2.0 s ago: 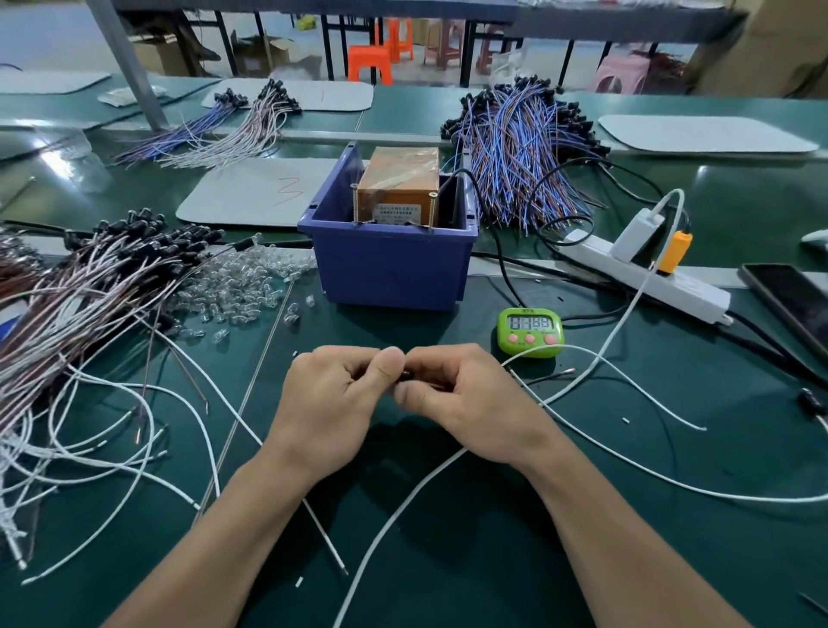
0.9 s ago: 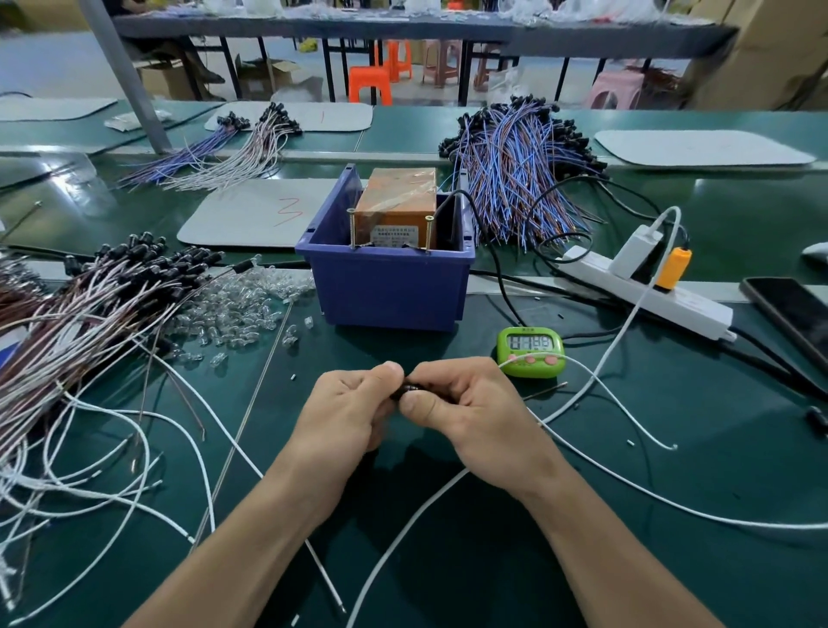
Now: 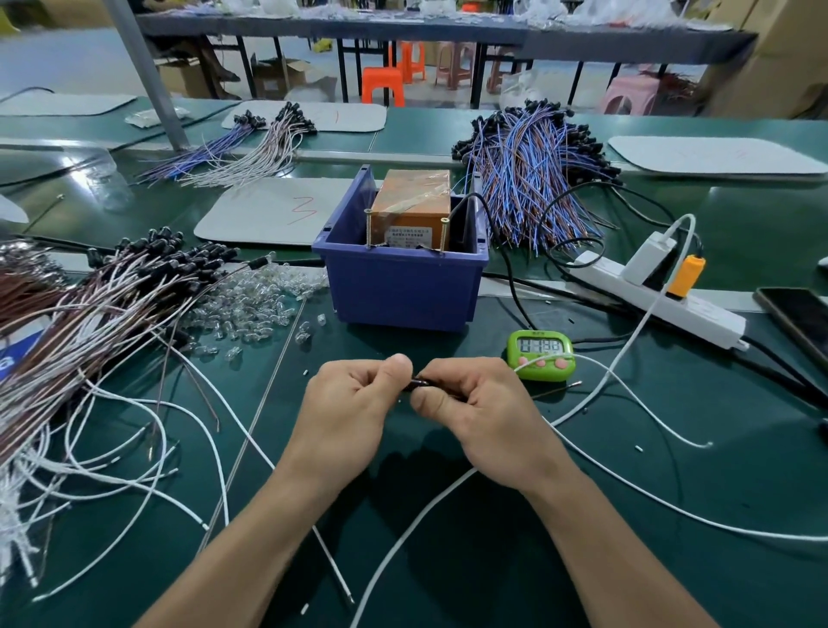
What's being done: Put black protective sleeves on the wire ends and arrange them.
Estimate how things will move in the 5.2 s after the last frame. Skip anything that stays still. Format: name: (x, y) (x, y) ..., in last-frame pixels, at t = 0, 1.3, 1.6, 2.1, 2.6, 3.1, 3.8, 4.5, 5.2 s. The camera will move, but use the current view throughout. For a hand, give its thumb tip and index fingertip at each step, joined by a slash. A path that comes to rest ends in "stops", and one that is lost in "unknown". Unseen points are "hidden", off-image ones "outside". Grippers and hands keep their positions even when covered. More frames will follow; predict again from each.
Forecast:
white and brown wire with black socket: (422, 385) (423, 371) (423, 370) (434, 362) (432, 370) (444, 361) (433, 382) (436, 391) (429, 396)
small clear bulb: hidden hidden hidden (384, 359) (408, 366) (415, 370) (417, 379) hidden hidden
left hand: (402, 348)/(359, 401) (276, 319)/(284, 309) (275, 291)/(277, 294) (390, 369)/(385, 342) (410, 382)/(403, 358) (423, 386)/(409, 358) (430, 398)/(420, 372) (441, 400)/(427, 385) (439, 415)/(414, 399)
right hand: (411, 392)/(423, 412) (413, 382)/(407, 392) (413, 380)/(410, 389) (425, 369)/(414, 378) (438, 368)/(426, 368) (455, 357)/(432, 355) (429, 394)/(422, 374) (436, 403)/(426, 384) (423, 407)/(419, 393)

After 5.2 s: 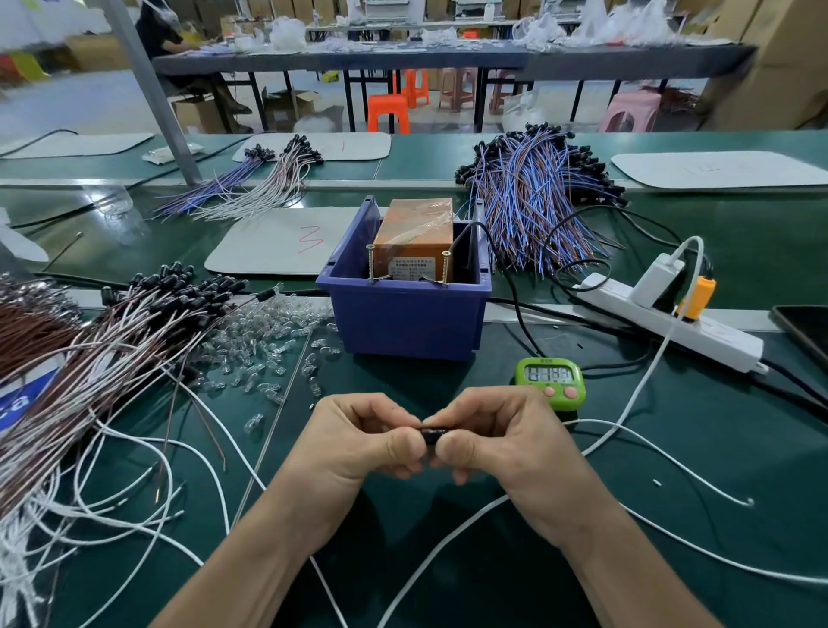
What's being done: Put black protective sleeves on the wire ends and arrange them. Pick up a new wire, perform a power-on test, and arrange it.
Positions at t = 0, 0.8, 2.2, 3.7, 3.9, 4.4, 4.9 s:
white and brown wire with black socket: (433, 435) (440, 429) (430, 420) (479, 472) (508, 502) (505, 499) (433, 548)
left hand: (444, 458)/(419, 438) (445, 456)/(423, 430) (429, 430)/(414, 421) (461, 470)/(457, 474) (499, 505)/(481, 480) (471, 512)/(477, 495) (473, 484)/(484, 491)
right hand: (428, 446)/(424, 431) (435, 434)/(427, 420) (418, 427)/(416, 422) (548, 403)/(530, 402) (565, 435)/(539, 426) (575, 413)/(600, 425) (456, 581)/(440, 557)

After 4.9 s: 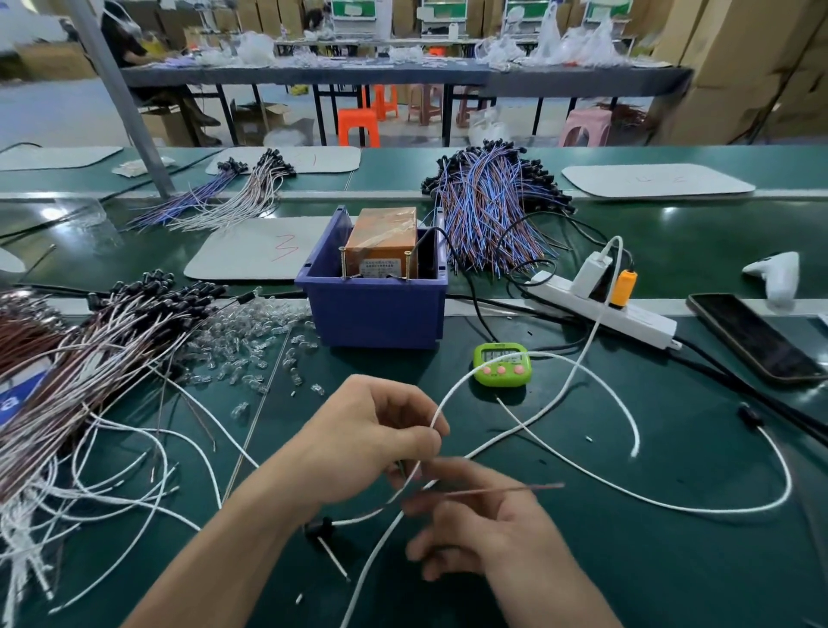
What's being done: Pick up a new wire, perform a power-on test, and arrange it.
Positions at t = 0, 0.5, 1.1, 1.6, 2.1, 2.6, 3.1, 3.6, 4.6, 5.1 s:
white and brown wire with black socket: (401, 492) (420, 497) (487, 461) (419, 431) (424, 431) (423, 432) (430, 413) (431, 363) (453, 332) (458, 325)
left hand: (434, 441)/(441, 442) (445, 447)/(444, 441) (254, 385)/(252, 379) (334, 326)/(351, 320) (369, 352)/(362, 337) (378, 361)/(373, 349) (297, 324)/(310, 320) (276, 284)/(294, 297) (299, 270)/(306, 289) (296, 271)/(305, 293)
right hand: (421, 518)/(407, 499) (446, 460)/(439, 452) (522, 395)/(521, 398) (414, 353)/(401, 358) (415, 365)/(414, 371) (415, 362)/(414, 365) (449, 329)/(444, 339) (446, 300)/(445, 309) (452, 269)/(454, 276) (449, 266)/(457, 264)

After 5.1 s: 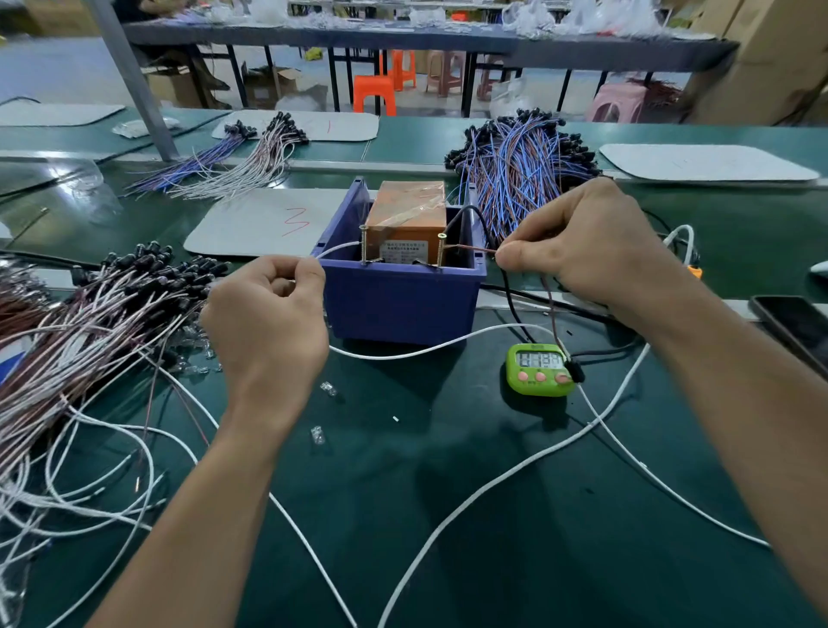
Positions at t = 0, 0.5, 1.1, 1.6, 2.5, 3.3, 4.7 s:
white and brown wire with black socket: (498, 326) (501, 321) (502, 333) (501, 331) (504, 332) (505, 359) (504, 414)
left hand: (307, 253)/(317, 279) (311, 257)/(321, 280) (309, 259)/(320, 282) (300, 260)/(312, 280) (309, 256)/(319, 275) (298, 275)/(312, 298) (468, 415)/(474, 402)
right hand: (490, 254)/(501, 252) (488, 250)/(501, 252) (496, 258)/(503, 261) (501, 249)/(511, 261) (490, 256)/(498, 267) (516, 272)/(522, 271) (618, 352)/(632, 413)

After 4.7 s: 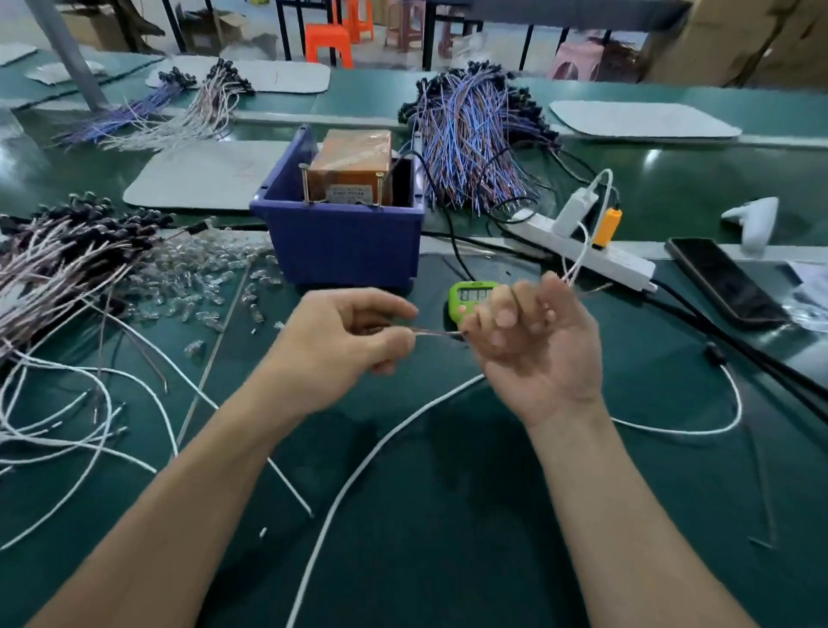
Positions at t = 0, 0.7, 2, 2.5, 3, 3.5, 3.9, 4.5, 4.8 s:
white and brown wire with black socket: (437, 334) (407, 355) (401, 331) (386, 304) (121, 249) (123, 234) (226, 118) (249, 164) (253, 170)
left hand: (408, 339)/(413, 326) (368, 324)/(382, 341) (387, 323)/(400, 320) (317, 271)/(324, 276) (6, 146)/(48, 165) (101, 113)/(138, 124) (224, 130)/(238, 131) (247, 187)/(237, 187) (229, 131)/(222, 130)
right hand: (531, 273)/(543, 325) (490, 323)/(447, 302) (406, 325)/(401, 340) (428, 325)/(409, 333) (171, 290)/(130, 314) (96, 256)/(60, 218) (142, 310)/(102, 299) (162, 333)/(152, 340) (199, 334)/(172, 337)

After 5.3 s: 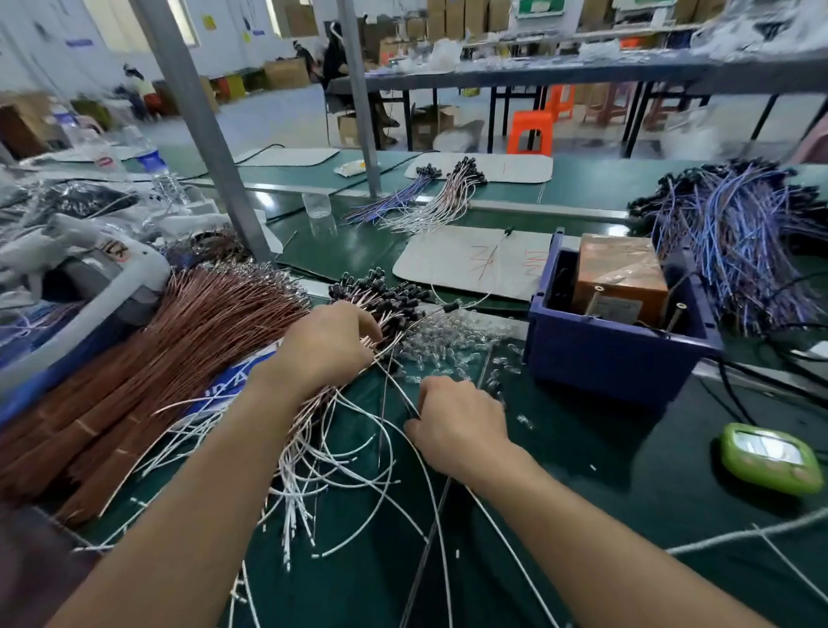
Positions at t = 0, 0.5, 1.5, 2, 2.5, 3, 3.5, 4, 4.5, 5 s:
white and brown wire with black socket: hidden (378, 362) (634, 425) (707, 504) (660, 431) outside outside outside outside (699, 514)
left hand: (363, 352)/(382, 340) (347, 301)/(353, 307) (450, 397)/(467, 399) (597, 435)/(600, 428) (588, 420)/(597, 418) (663, 480)/(661, 447) (787, 583)/(771, 595) (652, 412)/(662, 416) (623, 420)/(640, 426) (573, 333)/(585, 366)
right hand: (411, 416)/(424, 408) (397, 357)/(389, 364) (664, 405)/(631, 408) (744, 506)/(769, 584) (669, 439)/(661, 450) (695, 430)/(686, 452) (743, 419)/(735, 441) (680, 460)/(667, 470) (627, 428)/(605, 447) (744, 355)/(748, 377)

